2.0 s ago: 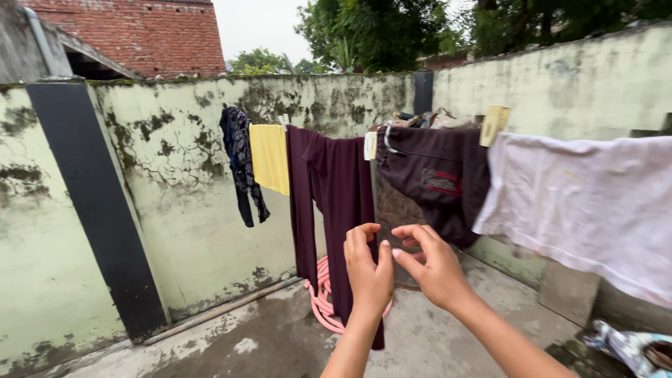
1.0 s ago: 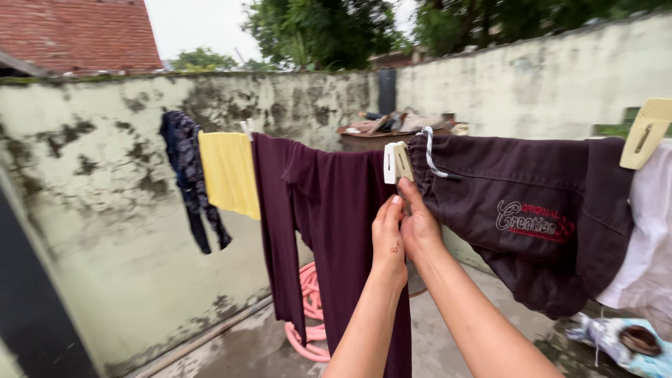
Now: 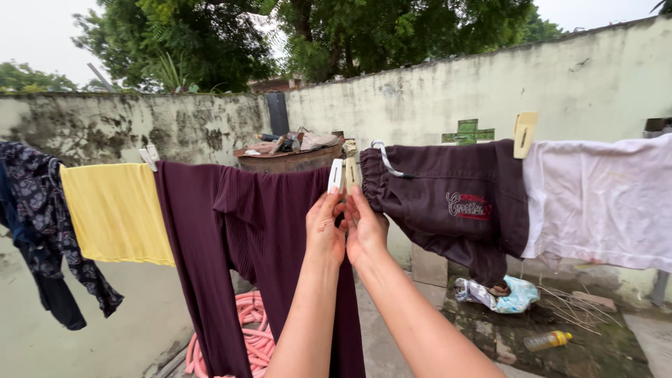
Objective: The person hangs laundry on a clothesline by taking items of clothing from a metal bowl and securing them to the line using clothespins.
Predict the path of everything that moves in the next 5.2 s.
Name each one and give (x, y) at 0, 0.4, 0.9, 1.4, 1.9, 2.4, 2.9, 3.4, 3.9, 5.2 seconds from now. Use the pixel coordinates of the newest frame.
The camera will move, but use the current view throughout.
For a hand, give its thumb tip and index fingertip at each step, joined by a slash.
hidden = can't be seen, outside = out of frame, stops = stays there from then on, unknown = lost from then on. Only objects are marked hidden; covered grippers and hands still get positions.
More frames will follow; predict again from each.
white clothespin: (335, 176) (339, 199) (437, 193) outside outside outside outside hidden hidden hidden
cream clothespin: (353, 174) (375, 251) outside outside outside outside outside outside outside hidden
left hand: (334, 190)/(341, 189) (339, 218)/(339, 211) (435, 200)/(405, 180) outside outside outside outside outside outside unknown
right hand: (357, 192)/(353, 195) (393, 269)/(388, 267) outside outside outside outside outside unknown

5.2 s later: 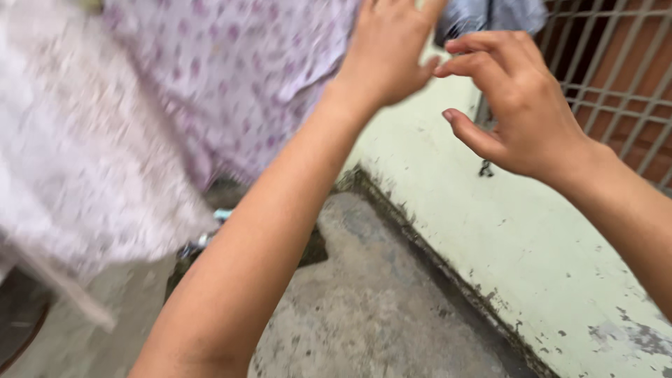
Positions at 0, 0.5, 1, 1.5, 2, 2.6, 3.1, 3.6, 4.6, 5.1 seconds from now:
right hand: (447, 111)/(444, 71) outside outside outside outside outside outside outside outside outside

